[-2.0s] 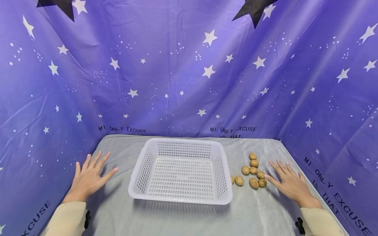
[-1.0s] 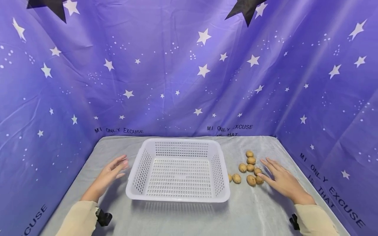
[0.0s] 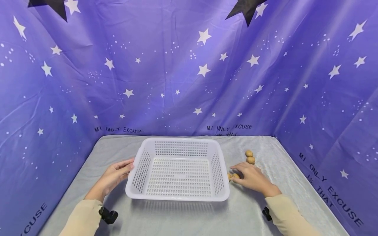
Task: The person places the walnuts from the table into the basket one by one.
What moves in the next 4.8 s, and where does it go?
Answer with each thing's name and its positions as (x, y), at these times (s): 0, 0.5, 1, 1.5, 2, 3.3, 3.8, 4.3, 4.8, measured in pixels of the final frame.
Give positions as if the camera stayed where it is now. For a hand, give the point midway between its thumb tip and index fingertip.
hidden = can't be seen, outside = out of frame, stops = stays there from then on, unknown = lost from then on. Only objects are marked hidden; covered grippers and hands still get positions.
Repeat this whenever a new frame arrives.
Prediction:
light brown walnut: (230, 176) (229, 176) (230, 170) (228, 152) (192, 143) (162, 161) stops
right hand: (234, 175) (231, 178) (234, 172) (231, 153) (194, 145) (164, 162) (167, 157) (174, 152) (199, 148)

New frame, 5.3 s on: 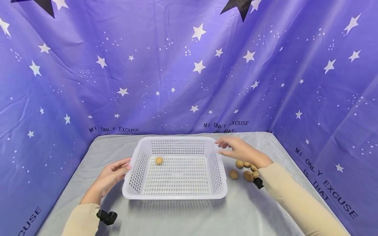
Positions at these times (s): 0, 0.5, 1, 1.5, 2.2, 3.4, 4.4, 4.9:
light brown walnut: (234, 174) (234, 174) (233, 175) (233, 170) (224, 151) (171, 157) (168, 160) (168, 160)
right hand: (220, 149) (232, 167) (234, 175) (235, 170) (225, 151) (171, 157) (168, 160) (171, 152)

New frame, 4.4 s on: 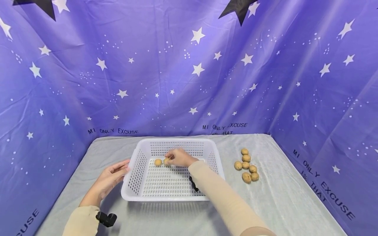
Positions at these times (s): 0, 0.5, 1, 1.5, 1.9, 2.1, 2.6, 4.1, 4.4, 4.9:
light brown walnut: (238, 165) (238, 165) (238, 165) (238, 165) (238, 165) (238, 165) (238, 165) (222, 145) (207, 142) (188, 148)
right hand: (167, 161) (170, 153) (181, 146) (204, 146) (223, 151) (230, 154) (237, 165) (222, 144) (208, 143) (188, 149)

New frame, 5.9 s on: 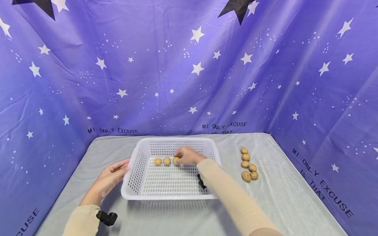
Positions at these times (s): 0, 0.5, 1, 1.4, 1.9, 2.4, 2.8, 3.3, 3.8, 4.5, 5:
light brown walnut: (246, 157) (246, 157) (246, 157) (246, 157) (246, 157) (246, 157) (246, 157) (247, 157) (243, 151) (224, 140) (202, 141)
right hand: (176, 161) (177, 160) (182, 150) (194, 140) (226, 136) (244, 148) (248, 157) (250, 157) (245, 150) (225, 140) (205, 142)

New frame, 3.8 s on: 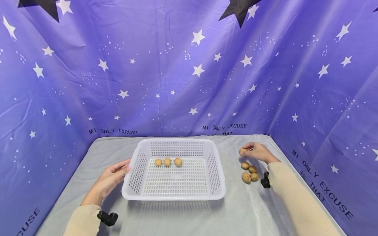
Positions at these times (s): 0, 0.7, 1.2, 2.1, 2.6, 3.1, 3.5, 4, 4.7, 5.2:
light brown walnut: (243, 152) (224, 141) (202, 142) (189, 159) stops
right hand: (245, 151) (225, 141) (205, 143) (190, 161) (191, 162) (191, 154) (200, 139) (230, 132) (246, 150) (249, 149)

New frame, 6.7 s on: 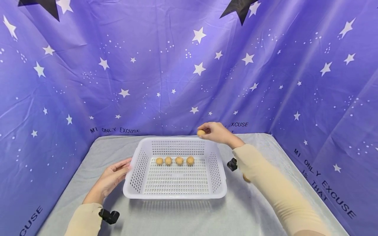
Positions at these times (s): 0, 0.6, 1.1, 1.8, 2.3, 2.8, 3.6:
light brown walnut: (201, 133) (167, 161) (159, 172) stops
right hand: (202, 134) (167, 163) (159, 174) (159, 175) (164, 166) (176, 153) (221, 148)

